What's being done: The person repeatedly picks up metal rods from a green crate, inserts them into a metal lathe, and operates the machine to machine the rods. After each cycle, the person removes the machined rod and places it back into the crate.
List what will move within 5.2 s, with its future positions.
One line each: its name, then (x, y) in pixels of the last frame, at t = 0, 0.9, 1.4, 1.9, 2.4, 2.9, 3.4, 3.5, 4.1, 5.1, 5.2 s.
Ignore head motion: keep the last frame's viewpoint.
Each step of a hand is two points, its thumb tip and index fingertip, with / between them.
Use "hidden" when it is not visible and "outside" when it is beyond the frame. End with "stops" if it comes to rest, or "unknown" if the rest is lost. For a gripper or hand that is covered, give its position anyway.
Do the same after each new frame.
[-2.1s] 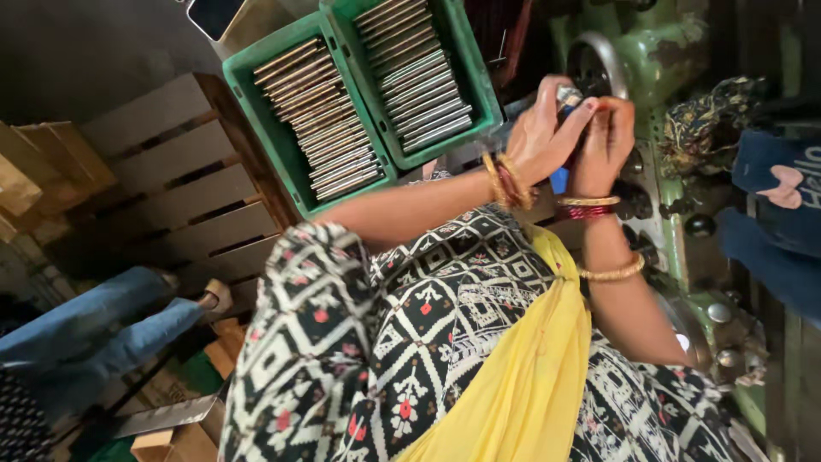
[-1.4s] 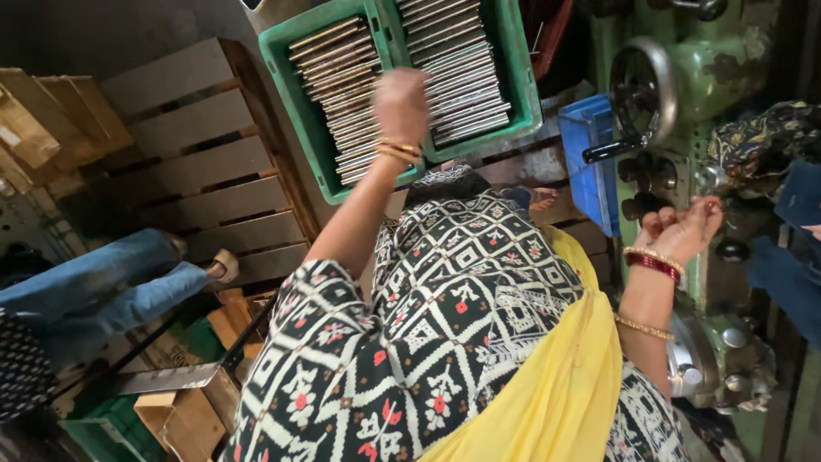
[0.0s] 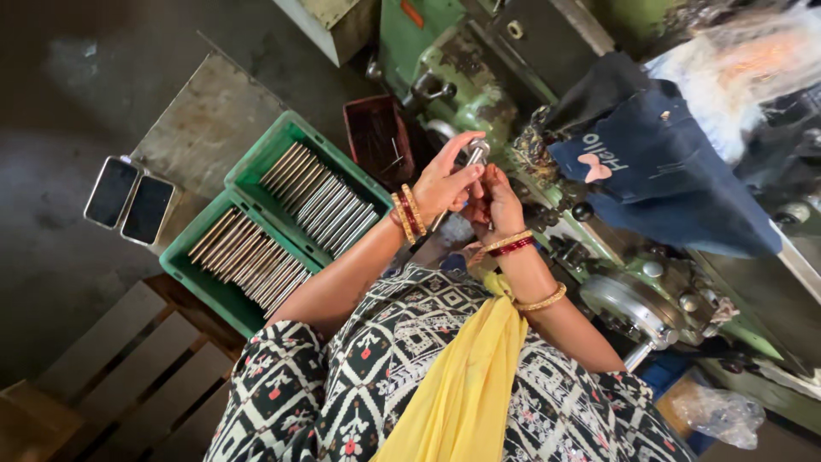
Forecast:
steel rod: (457, 190) (452, 182) (448, 156) (494, 168) (679, 161) outside (784, 101) (786, 103) (816, 77) (801, 84) (810, 62)
metal ring clamp (lathe dog): (478, 150) (487, 212) (443, 153) (486, 167) (660, 159) outside (793, 53) (793, 51) (815, 33) (805, 37) (803, 23)
small metal wrench: (488, 205) (484, 231) (576, 216) (667, 224) outside outside hidden hidden hidden outside outside
left hand: (478, 170)/(480, 136) (497, 204)/(480, 203) (459, 150)/(433, 165) (499, 160)/(473, 174) (654, 151)/(625, 161) outside (783, 59)/(768, 67) (782, 58)/(773, 70) (804, 38)/(795, 45) (795, 39)/(779, 51) (791, 29)/(776, 44)
right hand: (493, 165)/(483, 173) (476, 205)/(484, 240) (570, 215)/(561, 223) (670, 222)/(646, 230) outside/(801, 275) outside outside outside outside outside outside

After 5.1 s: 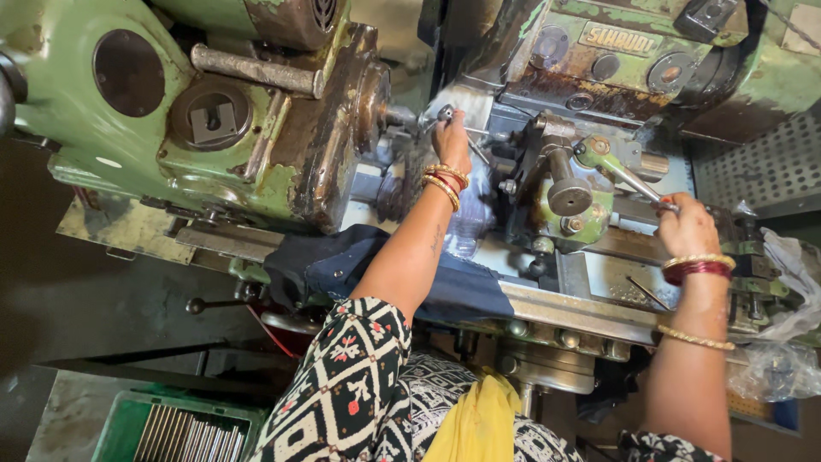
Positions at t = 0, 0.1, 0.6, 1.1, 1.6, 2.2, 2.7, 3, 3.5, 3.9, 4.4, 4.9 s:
steel rod: (471, 144) (461, 129) (466, 143) (452, 146) (444, 146) (454, 124) (457, 124) (443, 122) (443, 122) hidden hidden hidden
steel rod: (471, 130) (466, 146) (463, 162) (446, 164) (434, 163) hidden hidden hidden (159, 321) (73, 450) outside outside
metal ring clamp (lathe dog): (445, 114) (434, 109) (435, 127) (424, 128) (417, 131) (420, 116) (419, 115) (408, 116) (408, 116) hidden hidden hidden
metal ring clamp (lathe dog): (422, 122) hidden hidden hidden hidden hidden hidden hidden (271, 195) (194, 365) (183, 411) (198, 389)
small metal wrench: (667, 205) (666, 203) hidden hidden hidden hidden (734, 231) hidden hidden hidden (259, 377) (265, 357)
tailstock lever with black knob: (636, 184) (635, 181) (628, 182) (623, 179) (615, 185) stops
left hand: (455, 108)/(458, 116) (445, 105)/(450, 114) (447, 120)/(453, 131) (436, 123)/(440, 136) (426, 124)/(431, 136) (431, 110)/(440, 117) (428, 107)/(437, 113) (472, 150)/(458, 144) (286, 206)/(267, 190) (225, 348)/(205, 344) (220, 394)/(200, 383) (238, 371)/(235, 366)
right hand: (667, 208)/(663, 198) (659, 212)/(656, 206) (661, 214)/(667, 204) (665, 208)/(664, 197) (658, 215)/(658, 205) (651, 212)/(655, 204) (726, 225)/(722, 209) (725, 325)/(725, 318) (589, 360)/(600, 358) (344, 336)/(343, 339) (251, 366)/(256, 376) (259, 349)/(260, 351)

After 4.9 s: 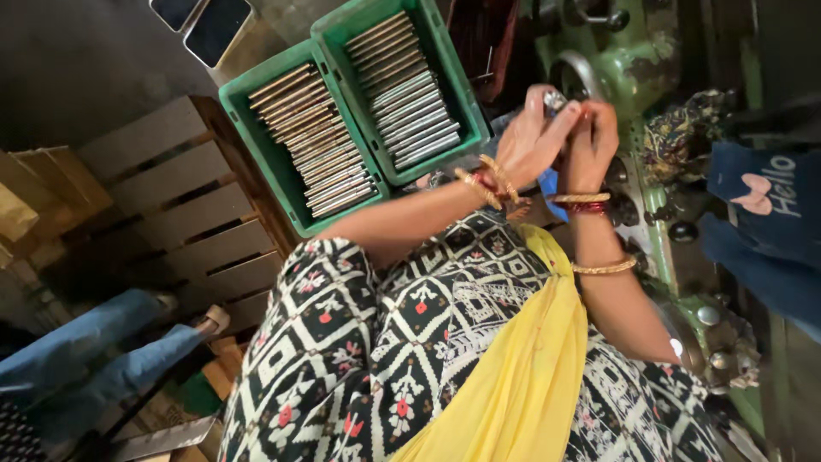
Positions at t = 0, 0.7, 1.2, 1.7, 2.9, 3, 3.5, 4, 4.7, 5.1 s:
steel rod: (546, 108) (328, 89) hidden hidden hidden hidden hidden hidden hidden hidden
steel rod: hidden hidden (308, 109) (488, 93) (546, 124) (563, 120) (498, 86) (556, 79) (686, 95) outside
metal ring clamp (lathe dog): (554, 101) (682, 154) (650, 134) (602, 109) (586, 191) (598, 192) (528, 97) (603, 94) (799, 130) outside
small metal wrench: (575, 126) (672, 182) (645, 164) (581, 170) hidden hidden (716, 238) (786, 263) outside outside
left hand: (569, 118)/(550, 104) (347, 89)/(351, 79) (301, 123)/(299, 109) (476, 107)/(484, 90) (596, 177)/(581, 171) (610, 179)/(588, 173) (542, 87)/(507, 96) (602, 85)/(571, 95) (760, 104)/(707, 116) outside
right hand: (581, 113)/(576, 114) (683, 176)/(682, 178) (661, 152)/(653, 157) (608, 130)/(591, 138) (546, 161)/(538, 196) (572, 160)/(550, 189) (713, 232)/(694, 236) (788, 257)/(756, 262) outside/(815, 309) outside

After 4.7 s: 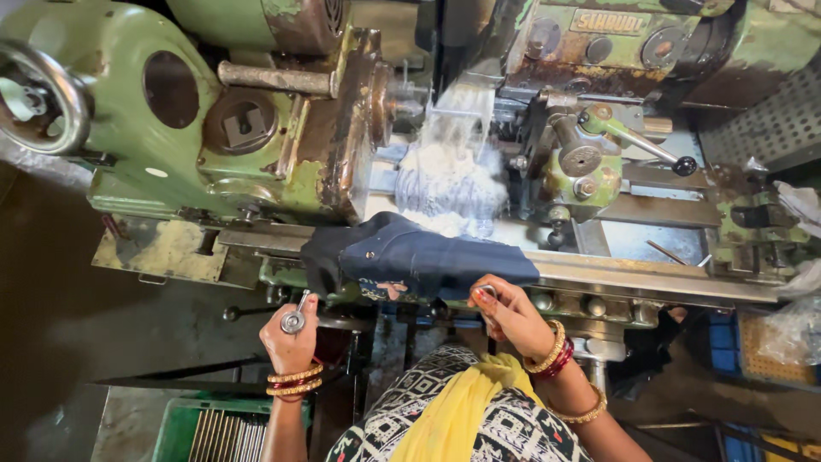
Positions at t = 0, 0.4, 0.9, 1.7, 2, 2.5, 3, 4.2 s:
steel rod: (455, 114) (455, 114) (455, 114) (455, 114) (455, 114) (493, 120) (470, 142) hidden
steel rod: (293, 323) (405, 138) (493, 144) (487, 134) (486, 135) (480, 126) (468, 138) (466, 126)
metal ring clamp (lathe dog): (428, 109) (428, 109) (428, 109) (428, 109) (428, 109) (441, 126) hidden hidden
metal ring clamp (lathe dog): (293, 322) (412, 130) (472, 116) (465, 106) (465, 106) (463, 107) (438, 121) (434, 123)
small metal wrench: (489, 300) (687, 160) hidden hidden hidden (680, 166) (670, 173) hidden
left hand: (315, 296)/(308, 319) (435, 127)/(430, 156) (478, 111)/(483, 123) (472, 106)/(473, 114) (471, 106)/(474, 114) (468, 104)/(471, 116) (446, 118)/(453, 128) (508, 158)/(502, 144)
right hand: (482, 295)/(477, 305) (670, 165)/(667, 162) (678, 158)/(677, 149) (678, 169)/(673, 156) (678, 169)/(674, 158) (673, 170)/(671, 168) (674, 177)/(671, 168) (681, 330)/(687, 325)

